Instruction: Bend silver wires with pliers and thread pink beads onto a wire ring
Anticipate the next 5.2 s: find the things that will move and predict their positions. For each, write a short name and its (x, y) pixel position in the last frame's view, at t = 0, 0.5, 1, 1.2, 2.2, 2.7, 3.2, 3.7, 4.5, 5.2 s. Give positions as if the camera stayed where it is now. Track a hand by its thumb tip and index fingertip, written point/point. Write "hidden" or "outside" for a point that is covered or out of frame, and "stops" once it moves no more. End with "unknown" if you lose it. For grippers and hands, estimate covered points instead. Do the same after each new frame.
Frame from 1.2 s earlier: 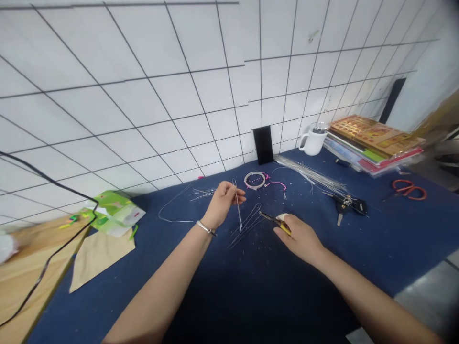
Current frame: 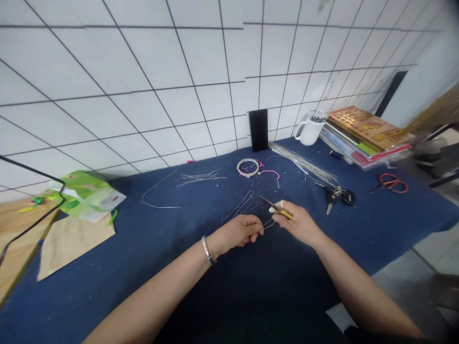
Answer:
yellow-handled pliers: (277, 208) (278, 231) (266, 226) (265, 226) (265, 212) (267, 212) (260, 211) (274, 214) (285, 212) (256, 209)
looped silver wire: (264, 226) (249, 229) (241, 232) (242, 231) (262, 228) (265, 228) (260, 226) (235, 199) (239, 200) (240, 197)
left hand: (263, 226)/(264, 234) (254, 222)/(257, 230) (248, 222)/(254, 231) (248, 223)/(254, 231) (262, 237)/(262, 248) (263, 234)/(263, 246) (258, 228)/(263, 232) (232, 202)/(237, 202) (237, 205)/(242, 204) (237, 202)/(241, 201)
right hand: (276, 216)/(275, 212) (268, 217)/(262, 217) (256, 210)/(253, 211) (257, 211)/(251, 207) (276, 224)/(265, 221) (274, 213)/(268, 217) (266, 211)/(261, 216) (281, 223)/(277, 209) (288, 217)/(286, 215) (257, 213)/(252, 217)

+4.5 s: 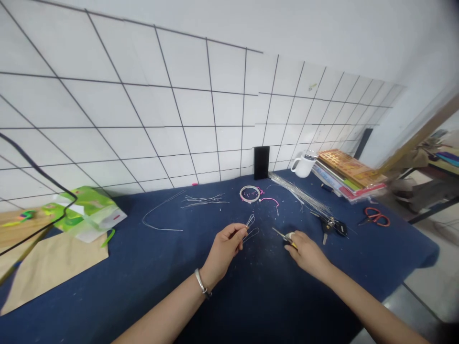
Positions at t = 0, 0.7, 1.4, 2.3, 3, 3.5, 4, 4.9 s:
yellow-handled pliers: (286, 239) (262, 234) (265, 235) stops
looped silver wire: (247, 225) (248, 222) (249, 224) (253, 231) (257, 235) stops
left hand: (246, 229)/(249, 229) (246, 227)/(248, 226) (246, 231)/(249, 228) (249, 238)/(254, 230) (250, 243)/(257, 236) stops
right hand: (289, 244)/(286, 241) (265, 238)/(259, 242) (267, 239)/(261, 243) (269, 240)/(262, 243) (273, 238)/(263, 243) (270, 240)/(264, 246) stops

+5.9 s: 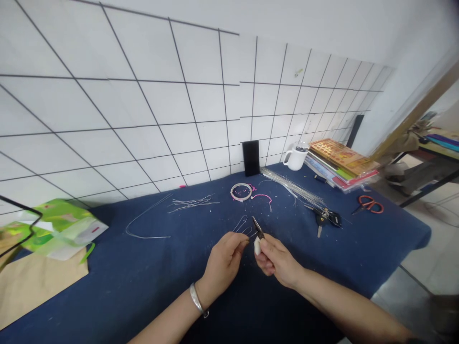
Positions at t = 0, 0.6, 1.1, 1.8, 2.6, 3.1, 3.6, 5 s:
yellow-handled pliers: (260, 235) (265, 240) (262, 247) (262, 231) (267, 212) (266, 209) (262, 204) (262, 217)
looped silver wire: (250, 237) (253, 239) (230, 290) (246, 233) (253, 223) (249, 222) (239, 212) (249, 237)
left hand: (245, 244)/(250, 244) (249, 246)/(254, 251) (252, 250)/(261, 248) (230, 229)/(229, 241) (233, 231)/(238, 238) (227, 231)/(235, 239) (221, 222)/(224, 228) (239, 233)/(244, 241)
right hand: (261, 240)/(261, 250) (261, 245)/(267, 247) (259, 261)/(261, 264) (267, 235)/(275, 229) (273, 222)/(279, 216) (274, 219)/(278, 215) (273, 211)/(273, 208) (260, 222)/(265, 222)

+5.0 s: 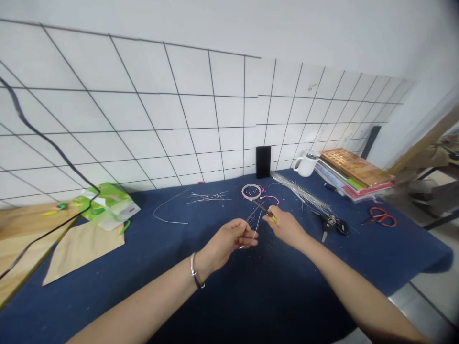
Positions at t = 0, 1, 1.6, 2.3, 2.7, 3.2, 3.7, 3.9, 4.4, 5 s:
yellow-handled pliers: (268, 213) (282, 202) (277, 208) (281, 207) (282, 211) (273, 216) (270, 227) (273, 234) (272, 232) (270, 227)
looped silver wire: (256, 226) (214, 196) (214, 196) hidden hidden hidden hidden hidden hidden hidden
looped silver wire: (240, 228) (240, 228) (245, 217) (259, 224) (262, 230) (243, 208) (257, 225) (254, 228) stops
left hand: (248, 222)/(251, 230) (209, 201)/(210, 200) (243, 226)/(241, 228) (260, 231)/(258, 235) (264, 233)/(264, 240) (247, 221)/(247, 227) (262, 236)/(266, 243) (262, 237)/(266, 244) (260, 237)/(265, 245) (261, 241)/(264, 250)
right hand: (266, 217)/(271, 218) (281, 205)/(278, 208) (275, 212)/(274, 215) (271, 215)/(273, 210) (270, 215)/(273, 211) (271, 222)/(275, 219) (266, 221)/(263, 225) (265, 222)/(262, 225) (265, 223)/(267, 230) (270, 220)/(273, 227)

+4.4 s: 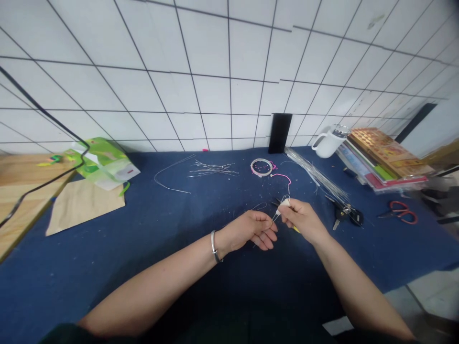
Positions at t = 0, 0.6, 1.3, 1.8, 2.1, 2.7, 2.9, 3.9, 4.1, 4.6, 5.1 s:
yellow-handled pliers: (288, 218) (286, 212) (286, 211) (289, 214) (291, 209) (293, 208) (292, 207) (292, 211) (288, 209) (294, 199) (288, 206)
looped silver wire: (275, 216) (277, 218) (277, 219) (280, 216) (289, 227) (291, 226) (291, 224) (273, 198) (263, 186) (262, 186) (266, 195)
left hand: (274, 222)/(277, 231) (274, 226)/(276, 236) (274, 227)/(274, 237) (274, 226)/(275, 235) (279, 231)/(278, 243) (280, 231)/(279, 244) (279, 230)/(278, 244) (263, 210)/(265, 221) (253, 199)/(254, 207) (251, 198)/(253, 205) (255, 204)/(257, 208)
right hand: (281, 208)/(281, 214) (286, 204)/(288, 212) (287, 204)/(290, 212) (288, 206)/(287, 208) (295, 220)/(287, 215) (296, 213)/(293, 214) (298, 211)/(291, 212) (292, 221)/(293, 205) (291, 221)/(290, 207) (293, 203)/(292, 205) (292, 208)/(284, 212)

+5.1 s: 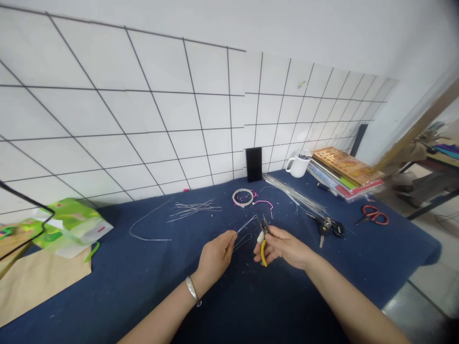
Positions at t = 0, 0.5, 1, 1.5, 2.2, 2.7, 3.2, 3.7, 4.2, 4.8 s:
yellow-handled pliers: (265, 234) (264, 236) (265, 236) (264, 235) (265, 237) (258, 247) stops
looped silver wire: (243, 227) (245, 229) (243, 225) (245, 229) (251, 239) (249, 246) (245, 243) (242, 242) stops
left hand: (235, 239)/(238, 242) (234, 241)/(239, 239) (234, 240)/(238, 234) (234, 241)/(238, 236) (242, 249)/(250, 245) (248, 251)/(255, 247) (245, 252)/(254, 249) (241, 253)/(251, 247) (241, 255)/(250, 249) (242, 255)/(249, 251)
right hand: (267, 235)/(262, 241) (269, 233)/(263, 240) (269, 234)/(263, 240) (268, 234)/(263, 241) (268, 236)/(262, 245) (261, 249)/(255, 258) (259, 251)/(255, 258) (252, 258)/(250, 264) (253, 252)/(254, 264) (253, 251)/(257, 256)

